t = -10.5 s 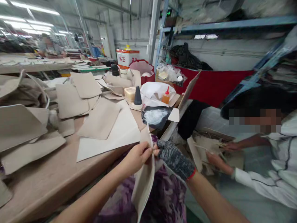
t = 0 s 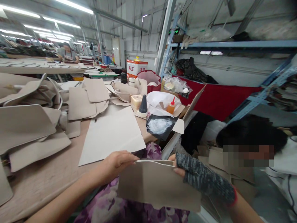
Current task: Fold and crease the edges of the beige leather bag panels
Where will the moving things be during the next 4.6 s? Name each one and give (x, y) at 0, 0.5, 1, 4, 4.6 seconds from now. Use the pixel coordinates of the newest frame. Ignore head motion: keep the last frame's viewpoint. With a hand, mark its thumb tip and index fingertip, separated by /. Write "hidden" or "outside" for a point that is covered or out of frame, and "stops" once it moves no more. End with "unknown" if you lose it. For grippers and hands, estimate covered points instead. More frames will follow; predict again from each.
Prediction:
beige leather bag panel: (158, 185) (152, 194) (147, 191) hidden hidden
beige leather bag panel: (97, 90) (97, 90) (97, 90) (95, 134) (107, 163)
left hand: (134, 162)/(140, 163) (147, 173)/(148, 178) (146, 170)/(141, 180) (108, 156)/(113, 152) (120, 202)/(128, 197)

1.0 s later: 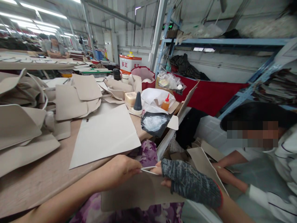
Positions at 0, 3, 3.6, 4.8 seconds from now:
beige leather bag panel: (87, 87) (77, 136) (96, 167) (118, 181)
left hand: (141, 169)/(136, 180) (100, 157)/(105, 154) (113, 205)/(122, 198) (125, 158)/(121, 173)
right hand: (165, 180)/(150, 171) (128, 138)/(127, 141) (126, 154)/(126, 157) (141, 166)/(140, 161)

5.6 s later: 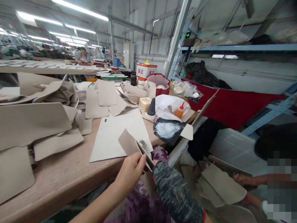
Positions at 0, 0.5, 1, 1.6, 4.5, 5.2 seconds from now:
beige leather bag panel: (139, 158) (150, 171) (152, 182) (146, 188) hidden hidden
beige leather bag panel: (107, 93) (107, 93) (107, 93) (107, 93) (104, 94) (109, 129)
left hand: (146, 156)/(144, 169) (135, 157)/(139, 155) (136, 162)/(138, 166) (141, 167)/(141, 174) (116, 110)/(115, 109) (101, 166)/(112, 155)
right hand: (158, 171)/(153, 165) (168, 161)/(162, 156) (167, 167)/(163, 164) (170, 168)/(162, 159) (143, 144)/(143, 144) (129, 132)/(125, 136)

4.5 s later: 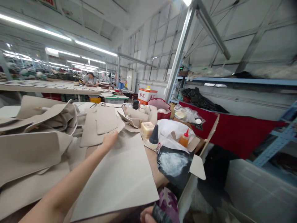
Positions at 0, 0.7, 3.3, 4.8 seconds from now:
beige leather bag panel: (107, 120) (109, 175) outside outside
left hand: (117, 137)/(116, 135) outside/(108, 210) outside/(110, 212) outside
right hand: (149, 191)/(148, 189) (132, 172)/(126, 175) unknown

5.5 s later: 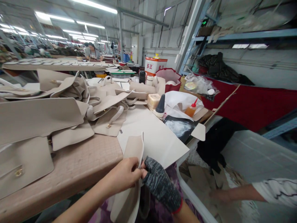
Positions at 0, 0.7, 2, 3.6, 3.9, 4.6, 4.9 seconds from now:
beige leather bag panel: (131, 178) (131, 179) (131, 173) (139, 172) (138, 177) (141, 169) (140, 171)
left hand: (139, 172)/(139, 175) (142, 170)/(138, 178) (132, 159)/(131, 162) (140, 157)/(140, 159) (139, 156)/(141, 160) (141, 161)/(137, 160) (139, 159)/(136, 162)
right hand: (141, 169)/(139, 171) (143, 169)/(142, 171) (149, 159)/(148, 149) unknown

